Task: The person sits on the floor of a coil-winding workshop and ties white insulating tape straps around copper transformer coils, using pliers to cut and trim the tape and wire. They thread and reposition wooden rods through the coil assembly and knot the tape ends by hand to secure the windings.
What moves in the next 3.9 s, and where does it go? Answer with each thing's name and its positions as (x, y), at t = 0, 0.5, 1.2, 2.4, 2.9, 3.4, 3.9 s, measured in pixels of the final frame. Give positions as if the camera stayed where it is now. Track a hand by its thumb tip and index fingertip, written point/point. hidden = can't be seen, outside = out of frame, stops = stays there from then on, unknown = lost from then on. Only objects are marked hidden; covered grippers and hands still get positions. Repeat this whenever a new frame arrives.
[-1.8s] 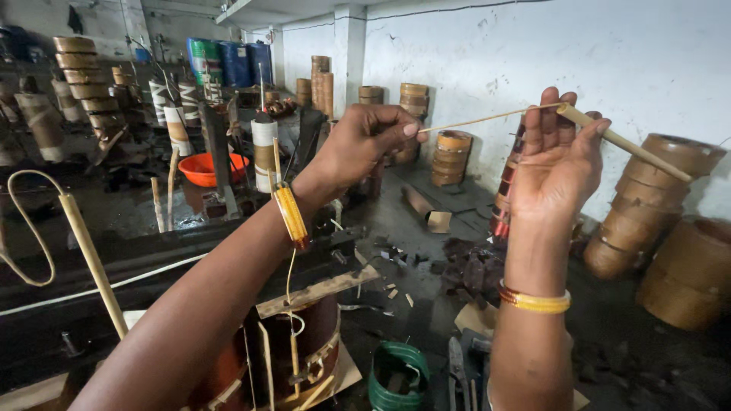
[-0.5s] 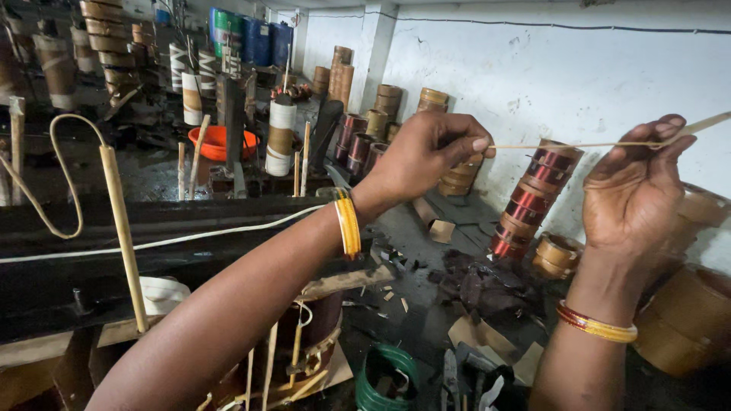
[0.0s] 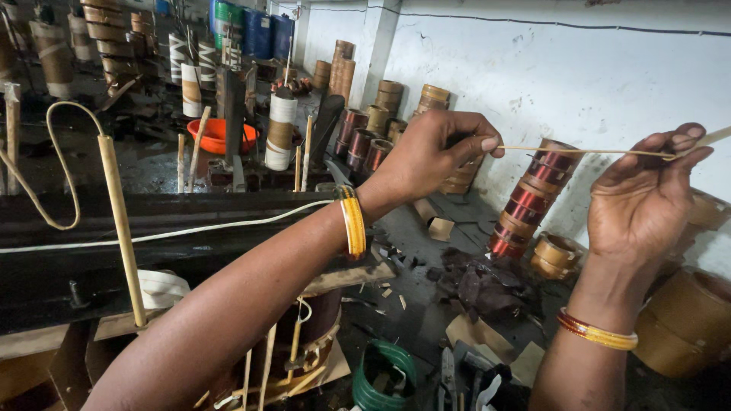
long tan paper tube: (710, 137) (618, 108) (362, 60) (332, 145) (321, 158) (330, 185) (327, 194)
thin paper-covered lead wire: (583, 151) (482, 136) (364, 119) (311, 232) (304, 253) (298, 295) hidden
left hand: (494, 143)/(495, 150) (471, 134)/(485, 110) (355, 160)/(371, 147) (281, 229)/(297, 228) (281, 222)/(303, 215) (310, 364)/(295, 322) (305, 334)/(290, 310)
right hand: (695, 167)/(686, 161) (597, 113)/(583, 121) (361, 28)/(359, 38) (310, 191)/(308, 182) (307, 217)/(304, 207) (298, 267)/(300, 258) (295, 264)/(299, 248)

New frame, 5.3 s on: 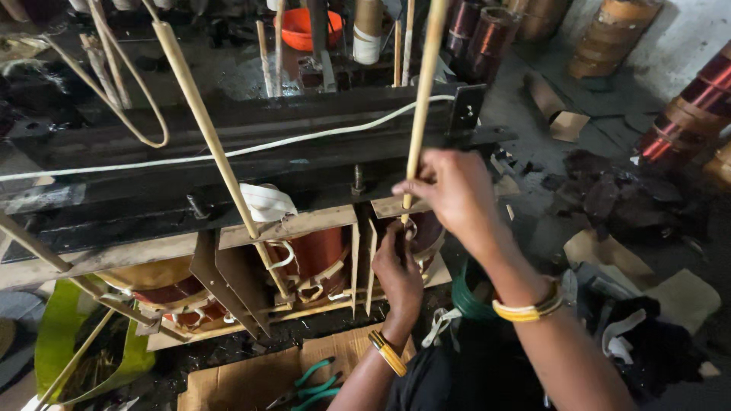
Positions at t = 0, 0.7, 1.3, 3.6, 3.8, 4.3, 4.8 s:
long tan paper tube: (423, 103) (426, 121) (419, 123) (409, 204) stops
red-handled pliers: hidden hidden hidden (354, 390) (354, 390) (352, 398) (414, 337)
left hand: (405, 237)/(400, 221) (405, 263)/(394, 232) (400, 257)/(394, 230) (337, 253)/(336, 234) (336, 313)/(343, 290) (340, 310)/(342, 286) (342, 306)/(343, 283)
right hand: (397, 184)/(417, 176) (412, 143)/(411, 130) (405, 158)/(413, 149) (421, 277)/(419, 257) (360, 387)/(346, 376) (347, 406)/(338, 381) (417, 332)/(416, 338)

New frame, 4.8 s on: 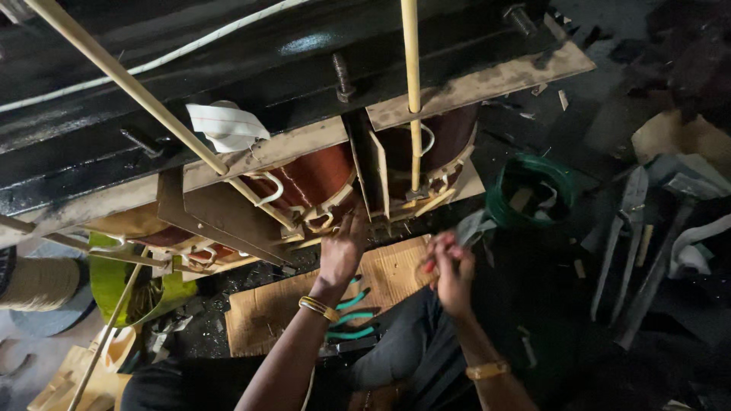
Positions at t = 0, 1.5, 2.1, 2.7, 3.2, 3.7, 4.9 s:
red-handled pliers: (434, 260) (382, 285) stops
left hand: (361, 227)/(358, 203) (344, 247)/(350, 217) (360, 231)/(363, 204) (382, 227)/(380, 206) (454, 211)/(411, 155) outside unknown
right hand: (444, 248)/(442, 253) (393, 256)/(391, 248) (425, 206)/(423, 201) (427, 208)/(425, 200) (441, 206)/(426, 196) (348, 355)/(324, 347) unknown

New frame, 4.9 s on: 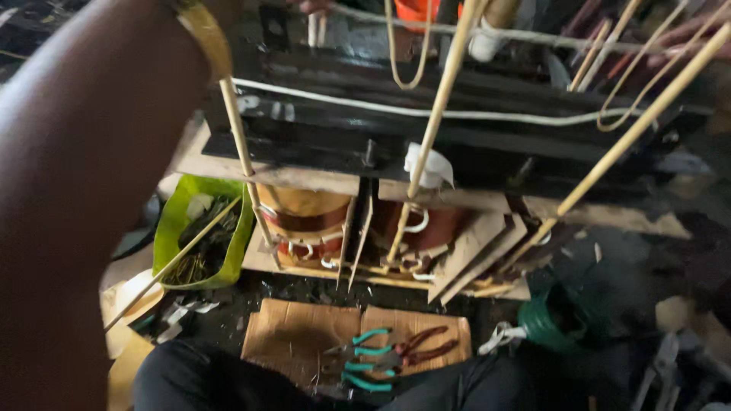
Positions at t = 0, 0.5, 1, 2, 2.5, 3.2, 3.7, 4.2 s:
small white tape roll: (429, 167) (429, 167) (462, 242) outside (179, 408) (341, 408) hidden hidden
white tape strip: hidden hidden hidden outside outside (399, 393) (345, 382) (344, 355)

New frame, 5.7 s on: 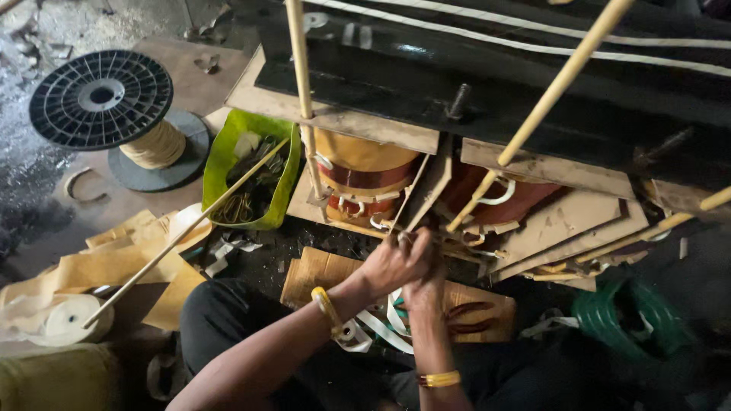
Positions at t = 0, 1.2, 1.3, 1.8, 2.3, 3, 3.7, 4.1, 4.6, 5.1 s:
white tape strip: (394, 314) (370, 259) (370, 260) (393, 236) (396, 244) (395, 243) (400, 237) (400, 236) (397, 246) (398, 247)
left hand: (415, 255)/(420, 240) (386, 217)/(380, 217) (383, 217)/(378, 217) (385, 247)/(381, 248) (388, 253)/(394, 256) (387, 250)/(398, 242) (395, 276)/(399, 233) (396, 270)/(397, 244) (400, 259)/(410, 262) (397, 261)/(411, 258)
right hand: (437, 246)/(426, 238) (394, 234)/(398, 232) (391, 234)/(394, 235) (420, 250)/(421, 238) (420, 250)/(421, 241) (415, 250)/(418, 236) (406, 258)/(407, 238) (408, 259)/(409, 239) (400, 275)/(399, 264) (400, 280)/(395, 269)

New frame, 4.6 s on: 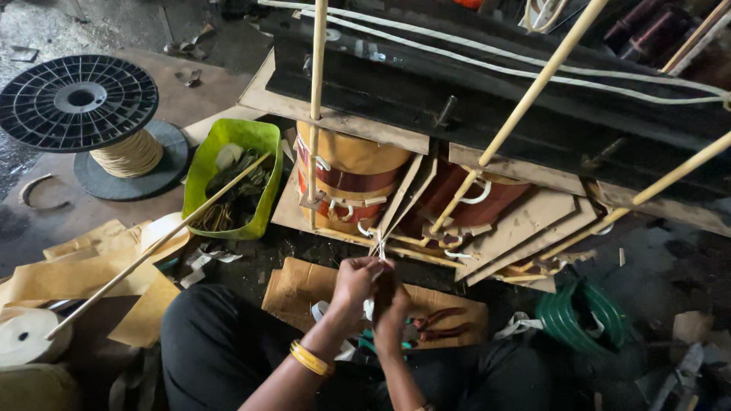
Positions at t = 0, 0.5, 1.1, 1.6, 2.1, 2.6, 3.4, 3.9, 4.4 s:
left hand: (381, 263)/(389, 266) (378, 264)/(391, 262) (375, 257)/(370, 261) (373, 255)/(371, 257) (376, 254)/(374, 259) (361, 254)/(366, 242) (357, 250)/(356, 260) (376, 285)/(373, 278) (375, 265)/(377, 263)
right hand: (382, 278)/(381, 267) (383, 280)/(379, 269) (389, 282)/(385, 275) (386, 271)/(380, 273) (394, 255)/(386, 252) (407, 258)/(400, 265) (404, 275)/(401, 266) (395, 276)/(383, 260) (385, 265)/(383, 257)

